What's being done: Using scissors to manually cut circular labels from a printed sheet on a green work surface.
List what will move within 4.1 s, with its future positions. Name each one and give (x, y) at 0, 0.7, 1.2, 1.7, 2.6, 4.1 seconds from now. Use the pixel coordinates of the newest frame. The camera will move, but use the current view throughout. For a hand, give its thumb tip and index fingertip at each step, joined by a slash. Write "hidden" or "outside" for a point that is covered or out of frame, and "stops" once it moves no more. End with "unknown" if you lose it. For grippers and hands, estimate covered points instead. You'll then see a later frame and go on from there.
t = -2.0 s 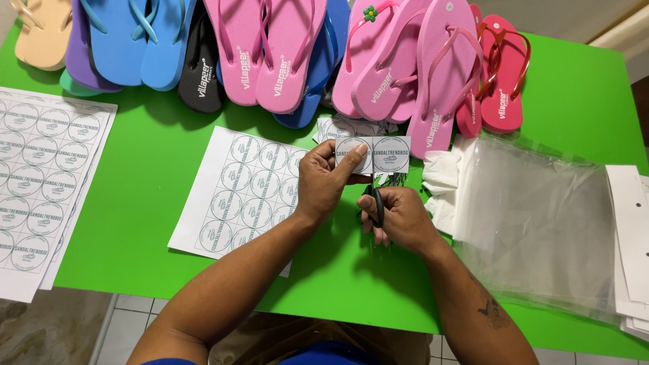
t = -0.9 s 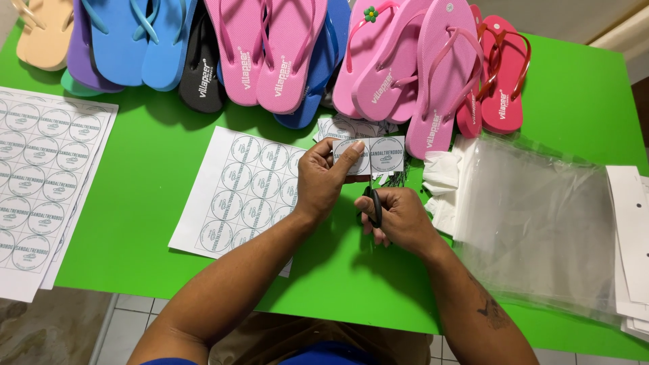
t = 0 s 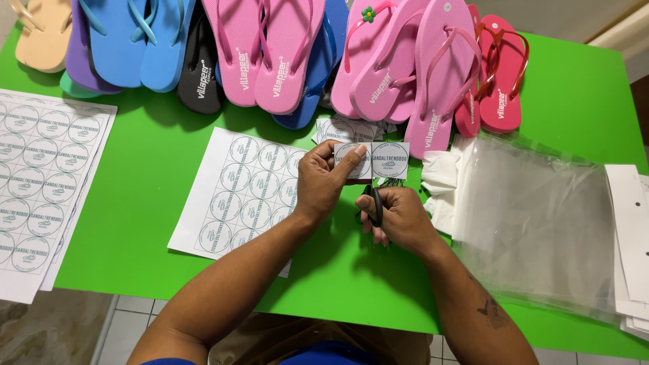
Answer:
black-handled scissors: (374, 200) (376, 200) (376, 200) (370, 203) (418, 171) (420, 170)
small printed label piece: (353, 160) (355, 162) (355, 162) (349, 167) (353, 165) (332, 143)
small printed label piece: (389, 160) (392, 163) (392, 163) (382, 168) (375, 174) hidden
left hand: (361, 149)/(354, 157) (363, 151)/(355, 158) (365, 151)/(357, 158) (366, 155)/(353, 143) (373, 156)/(356, 145) (370, 171)/(375, 166)
right hand: (357, 195)/(364, 221) (359, 194)/(366, 220) (358, 194)/(365, 220) (351, 201)/(363, 226) (375, 177)/(398, 163) (390, 164)/(401, 160)

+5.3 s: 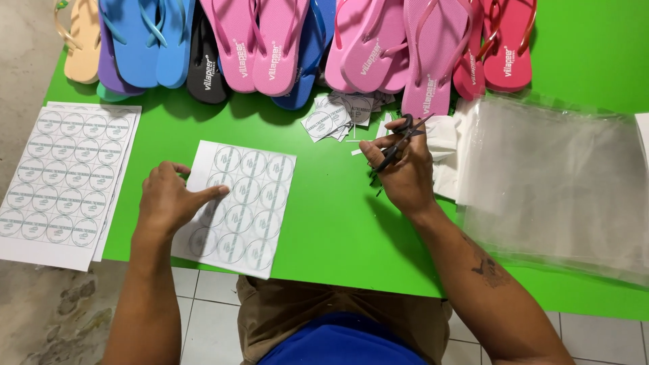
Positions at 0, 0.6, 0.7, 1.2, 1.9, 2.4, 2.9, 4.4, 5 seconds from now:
black-handled scissors: (399, 144) (405, 139) (403, 143) (418, 129) (409, 115) (380, 148) (364, 164) (362, 160) (361, 158)
printed sheet of twelve circular labels: (238, 208) (264, 193) (277, 173) (323, 93) (315, 69) (292, 41) (298, 46) (306, 48) (305, 47)
left hand: (225, 190)/(183, 175) (242, 175)/(230, 167) (252, 156)/(238, 150) (304, 116)/(294, 115) (306, 108)/(294, 104) (291, 86)/(281, 87) (296, 90)/(285, 90) (303, 91)/(292, 93) (302, 91)/(291, 93)
right hand: (363, 142)/(389, 129) (372, 139)/(385, 129) (373, 144)/(383, 129) (379, 131)/(411, 115) (378, 120)/(412, 102) (367, 145)/(362, 164) (350, 164)/(360, 191) (346, 158)/(357, 187) (346, 159)/(357, 186)

